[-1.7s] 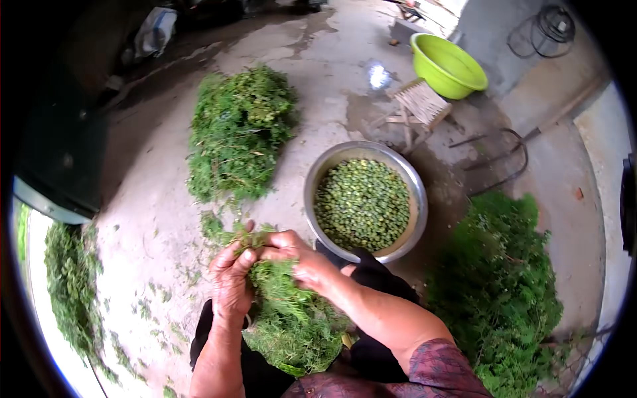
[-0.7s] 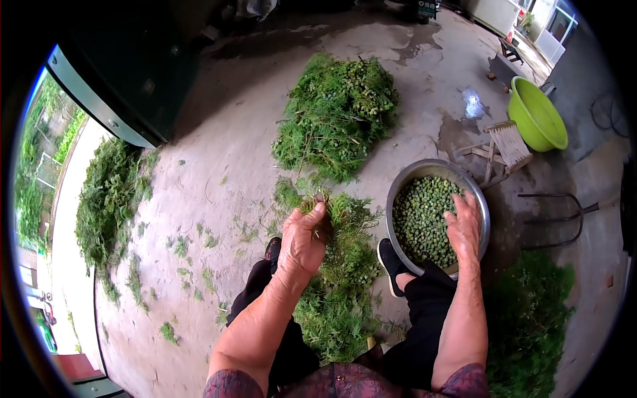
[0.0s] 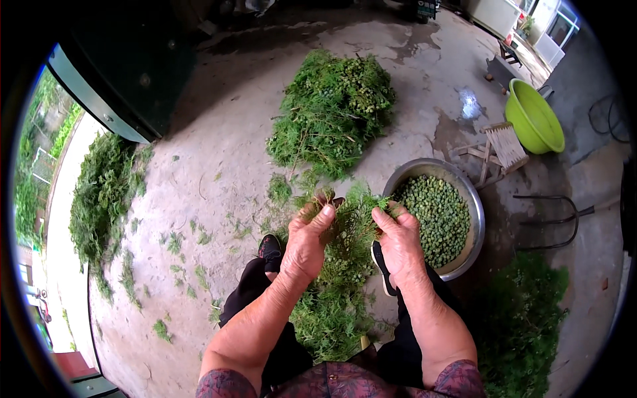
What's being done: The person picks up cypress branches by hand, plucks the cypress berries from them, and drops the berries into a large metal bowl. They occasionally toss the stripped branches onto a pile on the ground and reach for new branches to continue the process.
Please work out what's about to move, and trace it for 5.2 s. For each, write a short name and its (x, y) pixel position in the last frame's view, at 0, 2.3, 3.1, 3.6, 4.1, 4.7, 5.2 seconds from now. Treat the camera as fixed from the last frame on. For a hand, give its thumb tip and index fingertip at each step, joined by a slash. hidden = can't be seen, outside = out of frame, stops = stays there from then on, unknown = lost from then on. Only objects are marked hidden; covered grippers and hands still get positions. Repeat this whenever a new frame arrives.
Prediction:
small cypress sprig: (320, 199) (157, 169) hidden hidden hidden hidden hidden
leafy cypress branch: hidden hidden (336, 238) (336, 238) (336, 238) (327, 238) (309, 235)
left hand: (331, 208)/(328, 202) (174, 219)/(186, 208) (195, 232)/(209, 226) (184, 239)/(198, 225) (195, 240)/(206, 226) (213, 228)/(222, 219) (274, 246)/(307, 257)
right hand: (377, 209)/(377, 201) (420, 199)/(413, 196) (328, 258)/(326, 255) (316, 256)/(318, 251) (371, 233)/(375, 225) (344, 245)/(352, 240) (340, 251)/(339, 245)

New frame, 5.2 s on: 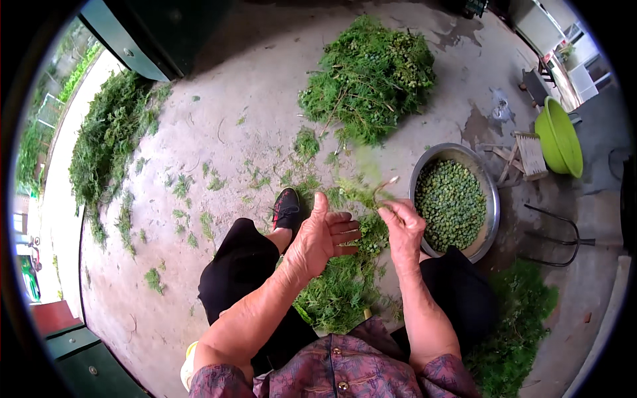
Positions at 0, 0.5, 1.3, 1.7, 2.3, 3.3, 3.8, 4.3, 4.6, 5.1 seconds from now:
leafy cypress branch: (362, 190) (353, 305) (355, 341) (350, 327) (356, 331) (355, 333) (354, 330) (342, 312) (338, 310) (343, 311)
left hand: (320, 195)/(348, 214) (349, 297)/(350, 272) (354, 329)/(352, 331) (354, 325)/(346, 332) (350, 324)/(343, 331) (352, 327)/(344, 334) (348, 323)/(343, 329) (340, 310)/(334, 323) (335, 306)/(331, 316) (342, 310)/(335, 321)
right hand: (381, 214)/(382, 208) (402, 300)/(404, 291) (378, 325)/(371, 308) (373, 311)/(371, 299) (375, 312)/(365, 294) (372, 317)/(360, 303) (375, 315)/(361, 300) (389, 289)/(388, 283) (375, 301)/(370, 293) (367, 298)/(366, 287)

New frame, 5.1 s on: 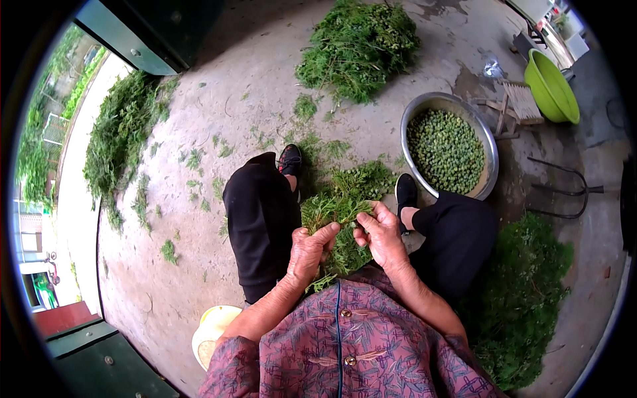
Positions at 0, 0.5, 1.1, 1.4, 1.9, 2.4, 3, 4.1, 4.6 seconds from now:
leafy cypress branch: (332, 213) (333, 214) (330, 208) (332, 209) (328, 217) (336, 221) (339, 222) (354, 237) (331, 226)
left hand: (336, 225)/(330, 238) (342, 227)/(336, 242) (332, 221)/(328, 236) (336, 219)/(331, 230) (345, 226)/(341, 237) (343, 227)/(340, 233) (345, 230)/(339, 238) (351, 235)/(346, 245) (342, 227)/(344, 232)
right hand: (360, 214)/(359, 206) (364, 209)/(361, 208) (378, 207)/(371, 209) (353, 215)/(350, 221) (365, 212)/(362, 207) (356, 222)/(354, 218) (350, 225)/(354, 216) (365, 229)/(356, 220) (449, 173)/(443, 174)

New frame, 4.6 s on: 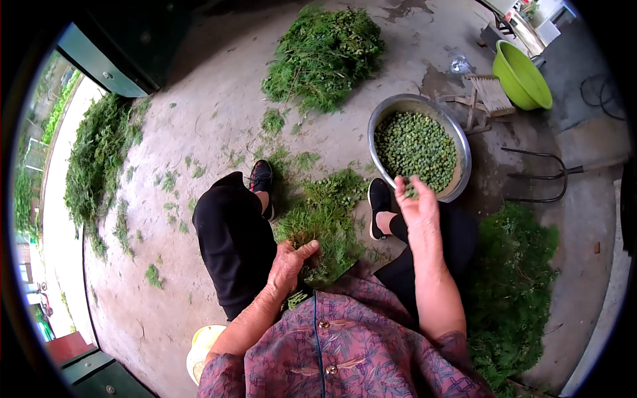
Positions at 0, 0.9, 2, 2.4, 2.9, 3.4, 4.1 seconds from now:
leafy cypress branch: (304, 239) (296, 205) (320, 224) (227, 175) hidden hidden hidden
left hand: (314, 239)/(317, 244) (292, 219)/(303, 216) (318, 240)/(319, 234) (212, 183)/(216, 178) (176, 237)/(181, 225) (221, 281)/(224, 270) (233, 260)/(238, 252)
right hand: (418, 175)/(412, 176) (340, 231)/(335, 230) (436, 168)/(432, 166) (404, 183)/(400, 179) (365, 185)/(360, 181) (373, 182)/(368, 179) (368, 181)/(363, 178)

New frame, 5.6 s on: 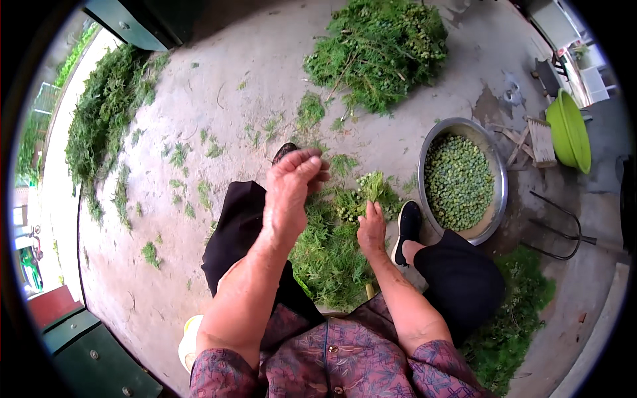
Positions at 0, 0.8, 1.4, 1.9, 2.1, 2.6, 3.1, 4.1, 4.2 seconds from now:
cypress sprig with berry cluster: (371, 188) (288, 297) (303, 353) (335, 342) (350, 334) (343, 321) (340, 314) (345, 317) (345, 316)
left hand: (320, 161)/(322, 156) (317, 283)/(316, 274) (327, 333)/(322, 318) (346, 332)/(341, 317) (353, 323)/(349, 315) (343, 313)/(337, 299) (343, 313)/(339, 300) (351, 321)/(350, 300) (351, 320)/(351, 300)
right hand: (360, 218)/(370, 202) (355, 321)/(354, 312) (348, 323)/(346, 308) (371, 315)/(370, 303) (387, 304)/(394, 302) (384, 305)/(365, 302) (387, 285)/(380, 277) (371, 295)/(364, 279) (370, 296)/(364, 281)

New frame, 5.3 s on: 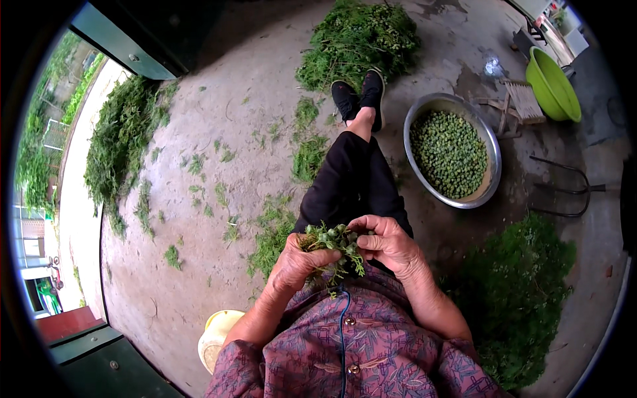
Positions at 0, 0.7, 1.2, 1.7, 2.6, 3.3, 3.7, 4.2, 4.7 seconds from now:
cypress sprig with berry cluster: (331, 243) (333, 238) (329, 241) (330, 241) (320, 225) (332, 221) (333, 227) (333, 224) (327, 220)
left hand: (338, 252)/(338, 243) (338, 248)/(339, 242) (339, 250)/(340, 238) (338, 251)/(339, 238) (330, 234)/(326, 228) (346, 230)/(341, 223) (348, 237)/(347, 226) (343, 231)/(342, 221) (336, 223)/(334, 220)
right hand: (360, 236)/(352, 229) (361, 233)/(358, 224) (371, 227)/(365, 217) (356, 239)/(342, 231) (462, 167)/(454, 163) (363, 223)/(367, 208) (352, 231)/(352, 220) (366, 214)/(356, 208) (368, 219)/(364, 210)

